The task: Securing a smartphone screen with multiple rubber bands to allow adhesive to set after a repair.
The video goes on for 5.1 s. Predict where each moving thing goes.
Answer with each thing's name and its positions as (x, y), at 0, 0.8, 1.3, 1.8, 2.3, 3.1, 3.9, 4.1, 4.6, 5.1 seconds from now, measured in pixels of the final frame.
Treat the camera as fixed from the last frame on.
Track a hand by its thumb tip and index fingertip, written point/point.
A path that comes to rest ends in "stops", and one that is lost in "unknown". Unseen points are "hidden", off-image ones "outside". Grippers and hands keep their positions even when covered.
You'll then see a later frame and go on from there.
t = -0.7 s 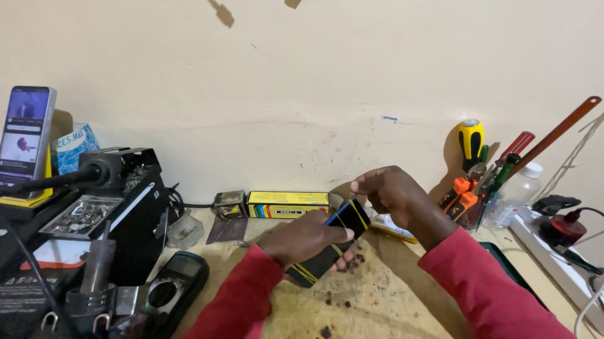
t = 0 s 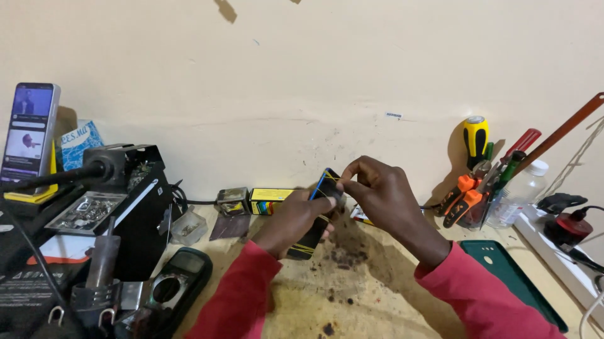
black smartphone with blue edges: (315, 215) (309, 206) (306, 206) (310, 196) (310, 195) (297, 203) (311, 205) (321, 219) (335, 220) (318, 200)
yellow rubber band: (336, 186) (350, 190) (326, 201) (314, 190) (313, 191) (314, 202) (335, 201) (347, 218) (338, 207) (320, 202)
left hand: (336, 202)/(339, 213) (325, 192)/(330, 196) (322, 196)/(319, 212) (325, 199)/(313, 202) (325, 198)/(315, 201) (316, 189)/(306, 192) (332, 194)/(336, 191) (347, 212)/(348, 218) (340, 235)/(336, 231) (328, 204)/(316, 211)
right hand: (342, 188)/(337, 182) (386, 183)/(366, 180) (348, 220)/(341, 229) (319, 196)/(310, 196) (323, 197)/(312, 194) (334, 210)/(318, 201) (346, 193)/(342, 197) (350, 197)/(351, 199) (344, 200)/(328, 193) (330, 209)/(322, 200)

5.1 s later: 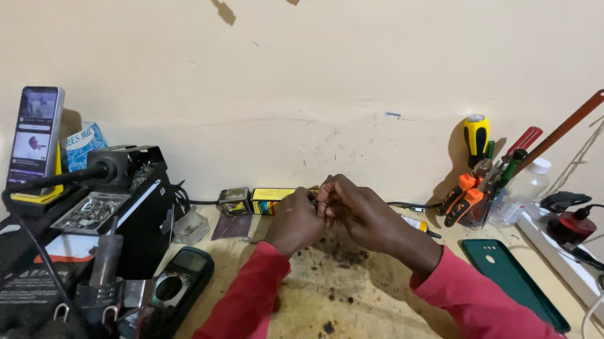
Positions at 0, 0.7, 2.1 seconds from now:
yellow rubber band: (319, 202) (314, 202) (338, 191)
left hand: (327, 204)/(316, 211) (328, 210)/(312, 207) (329, 210)/(332, 203)
right hand: (329, 209)/(321, 200) (323, 211)/(317, 197) (359, 196)/(354, 198)

